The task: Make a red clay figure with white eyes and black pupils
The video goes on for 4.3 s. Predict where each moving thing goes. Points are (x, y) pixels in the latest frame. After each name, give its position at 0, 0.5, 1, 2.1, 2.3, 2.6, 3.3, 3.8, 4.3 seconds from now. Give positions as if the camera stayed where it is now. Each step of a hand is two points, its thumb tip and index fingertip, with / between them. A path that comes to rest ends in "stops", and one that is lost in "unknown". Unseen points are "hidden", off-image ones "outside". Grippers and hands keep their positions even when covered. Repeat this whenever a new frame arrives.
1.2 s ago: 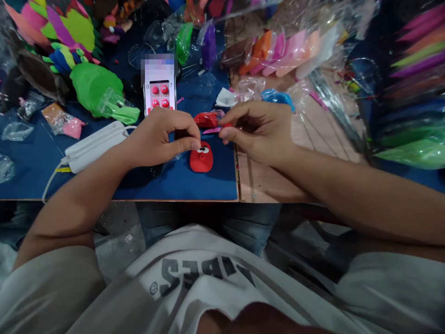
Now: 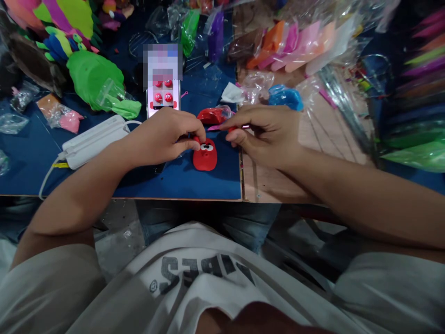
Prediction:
small red clay piece: (230, 132) (226, 141) (222, 142) (213, 155) (213, 154) hidden hidden hidden hidden
small red clay piece: (197, 140) (197, 141) hidden (199, 152) (200, 152) hidden hidden hidden hidden
left hand: (197, 144)/(203, 147) (198, 146)/(203, 148) (201, 143)/(205, 147) (199, 157)/(198, 154) (201, 156)/(199, 155) (201, 152)/(203, 153) (200, 156)/(200, 155) (199, 153)/(202, 157) (198, 153)/(200, 157)
right hand: (220, 140)/(216, 136) (214, 157)/(217, 142) (214, 153)/(213, 145) (214, 161)/(213, 160) (215, 161)/(212, 158) (222, 151)/(216, 144) (221, 148)/(216, 148) (219, 157)/(213, 158) (219, 159)/(211, 159)

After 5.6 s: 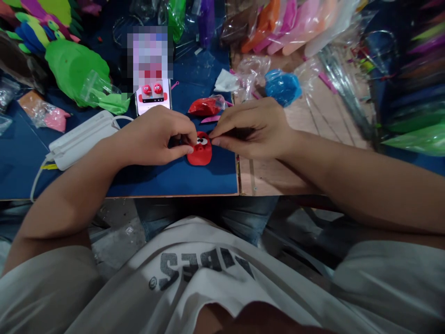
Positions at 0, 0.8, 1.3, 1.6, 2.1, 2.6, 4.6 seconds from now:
red clay figure with eyes: (200, 149) (200, 149) (205, 138) (201, 111) (209, 98) (417, 105) outside
left hand: (192, 148)/(194, 151) (190, 172)/(215, 120) (194, 156)/(219, 86) (197, 142)/(203, 58) (186, 127)/(177, 6) (175, 90)/(166, 31) (166, 91)/(163, 80)
right hand: (211, 145)/(206, 146) (221, 106)/(219, 106) (228, 95)/(224, 96) (215, 127)/(201, 124) (201, 119)/(207, 96) (380, 125)/(409, 96) unknown

